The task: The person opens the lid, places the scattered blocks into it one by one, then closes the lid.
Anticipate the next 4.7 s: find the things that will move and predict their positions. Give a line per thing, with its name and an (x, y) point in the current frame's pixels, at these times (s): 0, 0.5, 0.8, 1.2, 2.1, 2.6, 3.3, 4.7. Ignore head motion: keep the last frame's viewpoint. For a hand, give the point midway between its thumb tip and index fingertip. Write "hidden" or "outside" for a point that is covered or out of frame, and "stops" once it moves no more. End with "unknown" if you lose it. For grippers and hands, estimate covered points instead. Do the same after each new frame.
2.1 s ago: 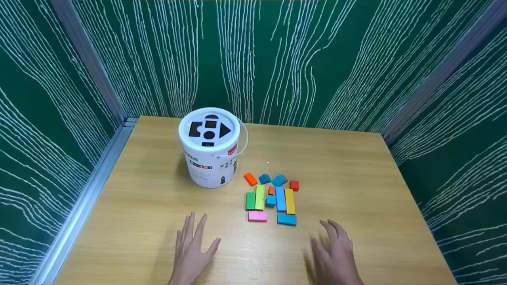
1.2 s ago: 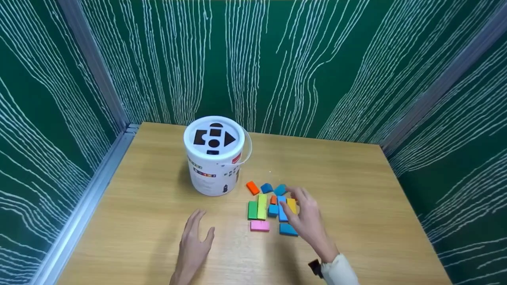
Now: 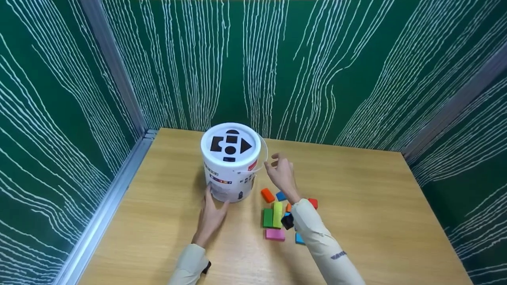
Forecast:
white toy bucket: (231, 171) (231, 171) (231, 171) (230, 170) (229, 170) (227, 183) (219, 222) (218, 237)
white shape-sorter lid: (231, 144) (231, 144) (231, 144) (231, 144) (227, 145) (225, 155) (217, 197) (218, 221)
left hand: (229, 190) (228, 186) (228, 185) (229, 183) (234, 179) (232, 190) (218, 235) (206, 241)
right hand: (279, 158) (276, 148) (275, 152) (268, 140) (244, 136) (244, 146) (232, 194) (269, 222)

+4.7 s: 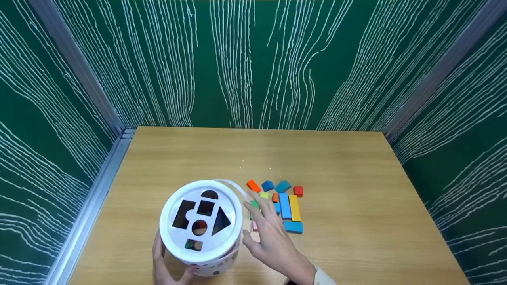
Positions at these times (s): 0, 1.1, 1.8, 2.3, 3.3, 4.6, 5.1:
white shape-sorter lid: (201, 220) (201, 220) (196, 220) (195, 219) (203, 220) (325, 211) (350, 206)
left hand: (190, 241) (183, 236) (179, 235) (178, 236) stops
right hand: (251, 216) (247, 225) (239, 225) (239, 227) (253, 244) (365, 224) (380, 228)

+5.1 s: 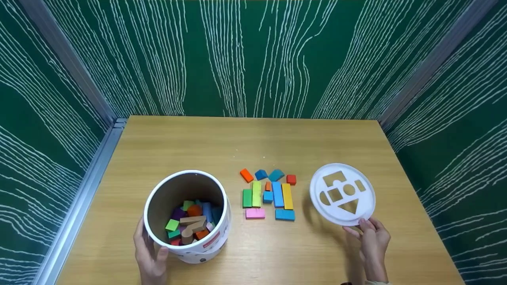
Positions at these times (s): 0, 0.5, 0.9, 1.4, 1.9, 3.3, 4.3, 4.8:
white shape-sorter lid: (342, 194) (345, 196) (343, 200) (336, 203) stops
right hand: (372, 215) (374, 217) (373, 219) (368, 221) (364, 222) (336, 217) (301, 214) (288, 212)

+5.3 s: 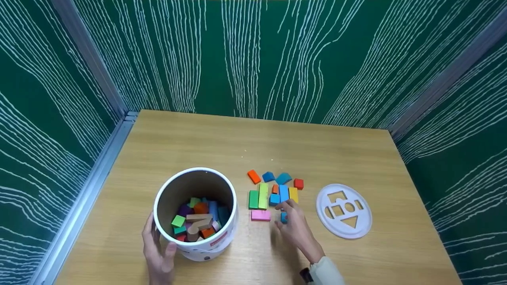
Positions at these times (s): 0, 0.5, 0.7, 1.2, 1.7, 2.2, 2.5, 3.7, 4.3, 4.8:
pink rectangular block: (261, 215) (261, 215) (261, 215) (260, 215) (259, 219) (259, 221) (260, 222) (258, 207) (257, 199) (253, 197)
right hand: (285, 213) (279, 213) (277, 213) (272, 217) (272, 220) (274, 223) (274, 222) (271, 208) (269, 200) (266, 199)

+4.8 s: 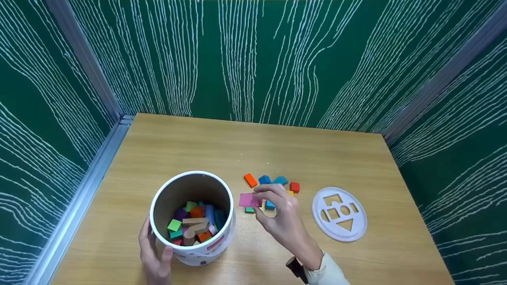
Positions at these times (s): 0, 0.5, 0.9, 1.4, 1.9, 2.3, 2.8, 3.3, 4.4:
pink rectangular block: (250, 199) (245, 198) (238, 200) (229, 201) (220, 207) (216, 211) (213, 213) (212, 222) (217, 224)
right hand: (263, 202) (258, 202) (250, 203) (240, 204) (230, 207) (226, 211) (223, 212) (218, 213) (219, 213)

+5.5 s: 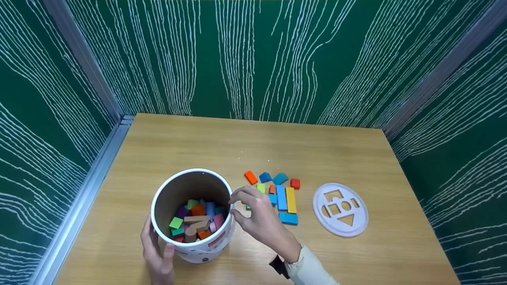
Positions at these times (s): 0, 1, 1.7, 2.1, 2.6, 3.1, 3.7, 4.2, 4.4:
right hand: (239, 206) (252, 211) (259, 213) (264, 214) (273, 214) (281, 214) (290, 214) (293, 217) (297, 217)

